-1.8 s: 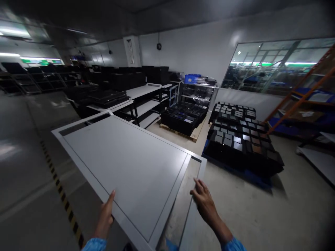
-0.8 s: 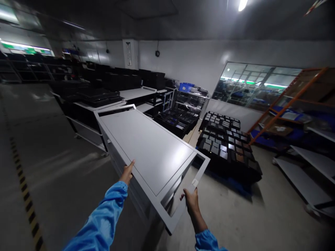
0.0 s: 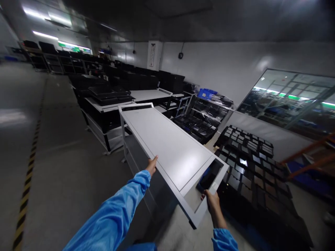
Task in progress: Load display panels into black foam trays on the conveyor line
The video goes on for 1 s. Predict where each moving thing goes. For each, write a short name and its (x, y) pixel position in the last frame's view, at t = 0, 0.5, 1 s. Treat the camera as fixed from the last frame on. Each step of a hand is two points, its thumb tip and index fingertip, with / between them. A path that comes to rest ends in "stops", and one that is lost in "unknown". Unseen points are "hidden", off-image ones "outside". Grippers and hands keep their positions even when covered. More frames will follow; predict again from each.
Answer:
grey metal shelf cart: (167, 148) (175, 136) (177, 133)
left hand: (156, 154)/(153, 157) (169, 145)/(167, 147) (181, 147)/(181, 149)
right hand: (203, 190)/(208, 188) (210, 173)/(214, 172) (218, 167)/(220, 166)

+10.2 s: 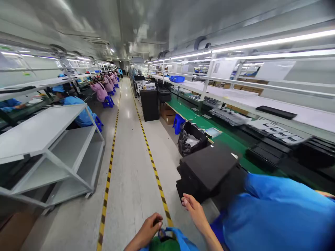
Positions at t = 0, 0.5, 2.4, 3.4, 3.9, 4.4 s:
black two-slot foam tray: hidden hidden (174, 108) (185, 120) (189, 120) (189, 120)
black display panel with silver back: hidden hidden (221, 131) (221, 131) (222, 132) (214, 122)
left hand: (162, 223)/(162, 221) (144, 141)/(144, 145) unknown
right hand: (183, 200)/(181, 196) (154, 136)/(154, 139) (180, 105)/(182, 106) (210, 124)/(212, 124) (221, 130)/(222, 130) (213, 121)/(215, 121)

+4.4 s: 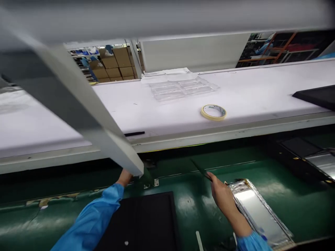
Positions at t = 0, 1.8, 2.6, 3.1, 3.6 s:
black display panel with silver back: (147, 175) outside outside outside outside
black display panel with silver back: (202, 171) outside (89, 239) outside outside
left hand: (136, 167)/(139, 164) outside outside outside outside
right hand: (212, 182)/(207, 174) outside outside outside outside

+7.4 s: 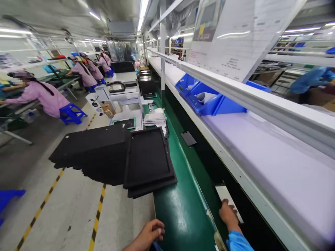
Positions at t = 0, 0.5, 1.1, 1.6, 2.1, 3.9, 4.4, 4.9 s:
black display panel with silver back: hidden (188, 200) (174, 206) (158, 212) hidden hidden hidden hidden
black display panel with silver back: (188, 139) (188, 139) (192, 142) (196, 181) outside hidden hidden hidden
left hand: (163, 229)/(163, 228) (182, 213)/(186, 211) (167, 186)/(169, 188) (167, 212)/(172, 211) outside unknown

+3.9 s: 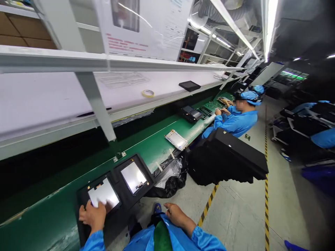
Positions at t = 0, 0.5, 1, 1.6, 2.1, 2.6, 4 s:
plastic-wrapped silver panels: (176, 139) (176, 139) (180, 139) (188, 159) (188, 159) hidden hidden
right hand: (168, 214)/(162, 207) (182, 157)/(180, 148) (181, 148)/(177, 146) (190, 162)/(187, 161) (192, 166)/(190, 155) (198, 151)/(198, 151) unknown

